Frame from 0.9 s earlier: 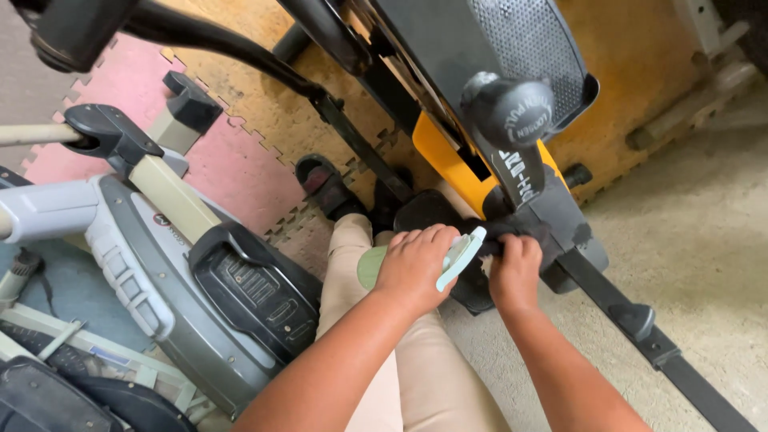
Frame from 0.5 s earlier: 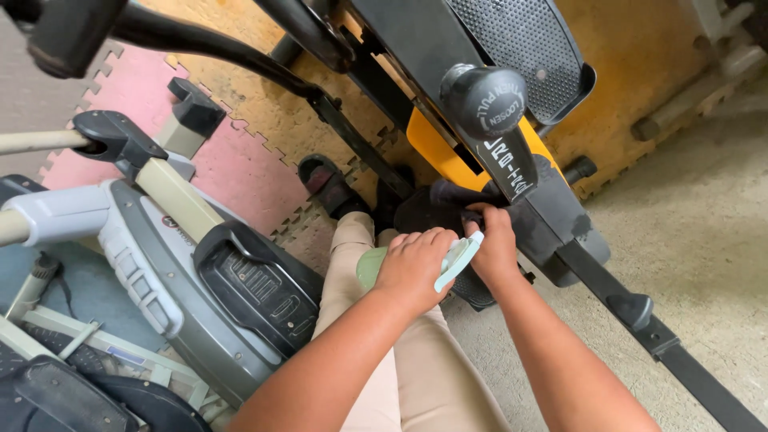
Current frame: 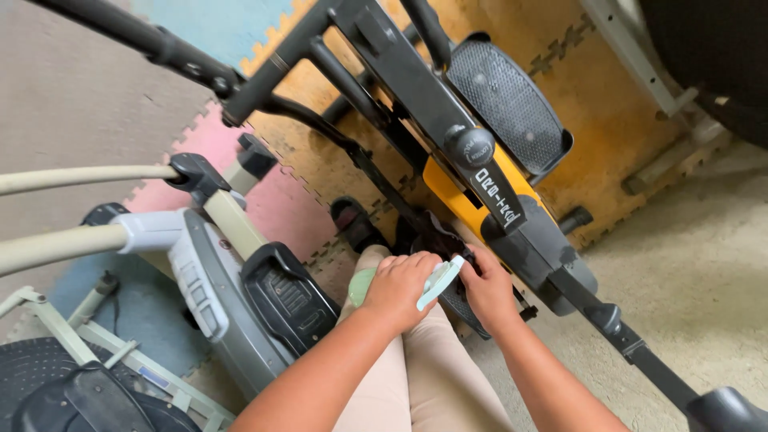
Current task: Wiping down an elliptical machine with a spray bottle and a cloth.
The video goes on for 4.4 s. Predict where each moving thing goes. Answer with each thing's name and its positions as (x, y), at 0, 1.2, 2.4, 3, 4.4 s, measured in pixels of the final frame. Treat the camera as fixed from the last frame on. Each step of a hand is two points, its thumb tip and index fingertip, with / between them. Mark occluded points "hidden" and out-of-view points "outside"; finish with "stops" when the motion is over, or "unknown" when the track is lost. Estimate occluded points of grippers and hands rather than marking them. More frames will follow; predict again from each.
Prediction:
pale green spray bottle: (402, 286) outside hidden hidden hidden
black cloth: (451, 242) outside hidden hidden hidden
left hand: (435, 292)/(438, 265) outside unknown
right hand: (458, 261)/(458, 250) outside unknown

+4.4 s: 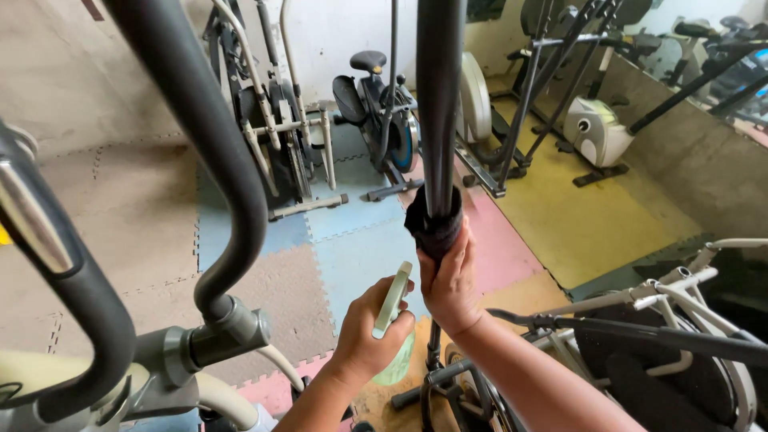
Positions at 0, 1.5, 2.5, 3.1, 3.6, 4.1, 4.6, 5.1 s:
pale green spray bottle: (392, 332) (439, 352) outside outside outside outside outside outside
black cloth: (432, 222) (451, 311) outside outside outside outside outside outside
left hand: (406, 314)/(410, 287) (453, 346)/(459, 324) outside outside outside outside outside outside
right hand: (423, 253)/(465, 223) (447, 321)/(457, 302) outside outside outside outside outside outside

